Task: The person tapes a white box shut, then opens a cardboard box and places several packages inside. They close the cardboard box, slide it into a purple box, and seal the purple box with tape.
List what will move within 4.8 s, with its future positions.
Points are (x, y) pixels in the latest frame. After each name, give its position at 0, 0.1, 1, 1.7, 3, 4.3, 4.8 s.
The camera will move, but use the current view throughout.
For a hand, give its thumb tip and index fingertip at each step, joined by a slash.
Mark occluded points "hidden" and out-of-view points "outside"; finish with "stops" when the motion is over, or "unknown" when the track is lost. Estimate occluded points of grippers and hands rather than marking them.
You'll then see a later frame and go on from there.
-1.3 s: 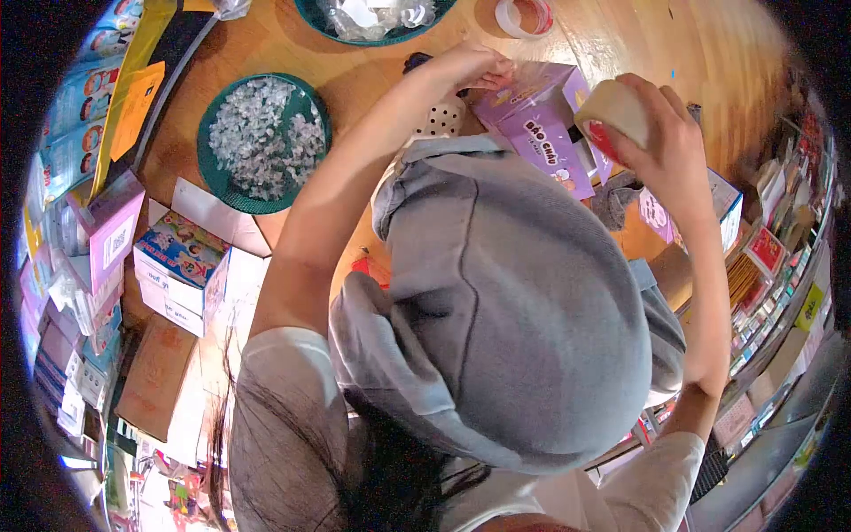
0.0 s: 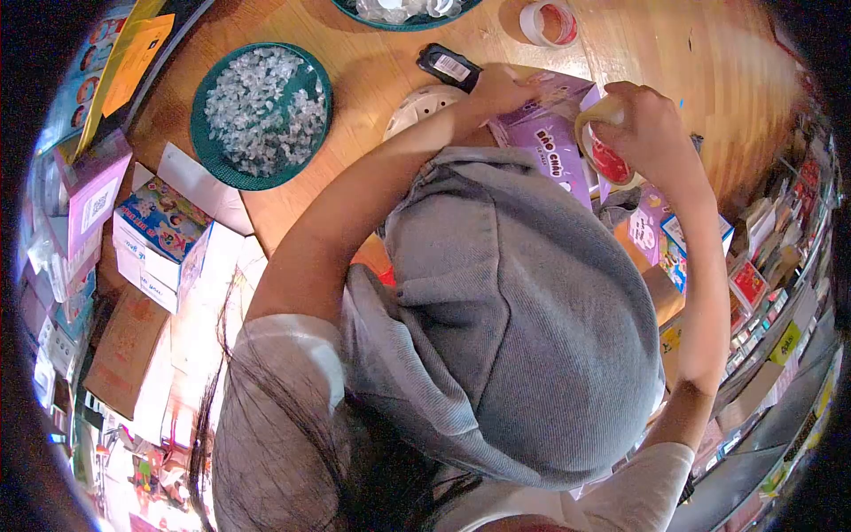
purple printed box: (548, 133) (548, 133) (548, 132) (544, 134) (547, 136) (562, 160) (576, 162)
roll of clear packing tape: (609, 141) (609, 140) (609, 140) (608, 141) (588, 150) (593, 159) (608, 206)
left hand: (537, 92)/(517, 94) (539, 92)/(517, 92) (565, 93)/(531, 84) (554, 129)/(595, 93) (535, 119)/(579, 92) (537, 152)/(569, 120) (545, 158)/(588, 130)
right hand: (604, 126)/(611, 89) (604, 126)/(611, 89) (604, 129)/(612, 92) (604, 131)/(611, 94) (580, 153)/(592, 132) (615, 179)/(597, 162) (622, 211)/(607, 201)

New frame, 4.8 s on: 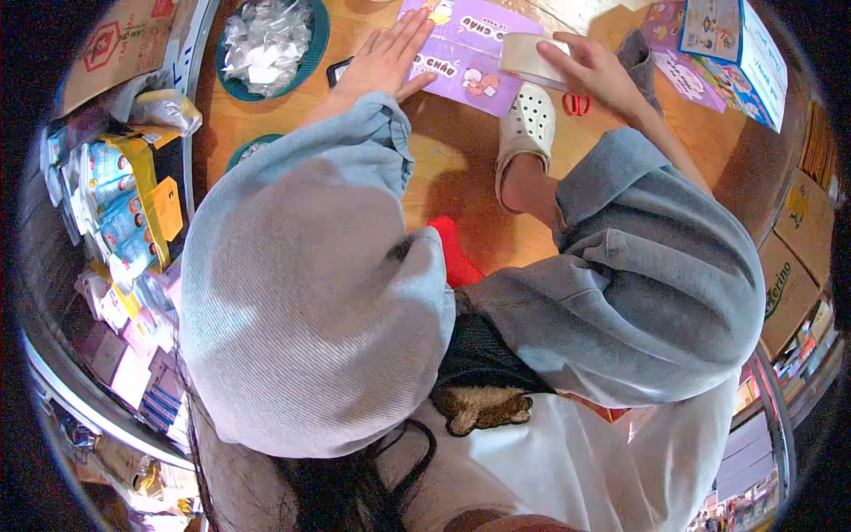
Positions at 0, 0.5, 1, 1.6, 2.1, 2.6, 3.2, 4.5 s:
purple printed box: (465, 51) (469, 49) (467, 51) (462, 45) (446, 25) stops
roll of clear packing tape: (532, 59) (561, 85) (555, 85) (544, 87) (523, 93) (529, 106) (527, 112) (533, 120)
left hand: (435, 73)/(434, 20) (431, 73)/(430, 21) (432, 72)/(431, 21) (512, 46)/outside (485, 24)/outside (484, 20)/outside (475, 98)/(482, 87) (490, 113)/(528, 87)
right hand: (538, 49)/(538, 56) (548, 75)/(571, 77) (541, 77)/(564, 79) (527, 75)/(552, 79) (520, 91)/(522, 86) (519, 86)/(530, 99) (517, 91)/(530, 109) (575, 99)/(589, 82)

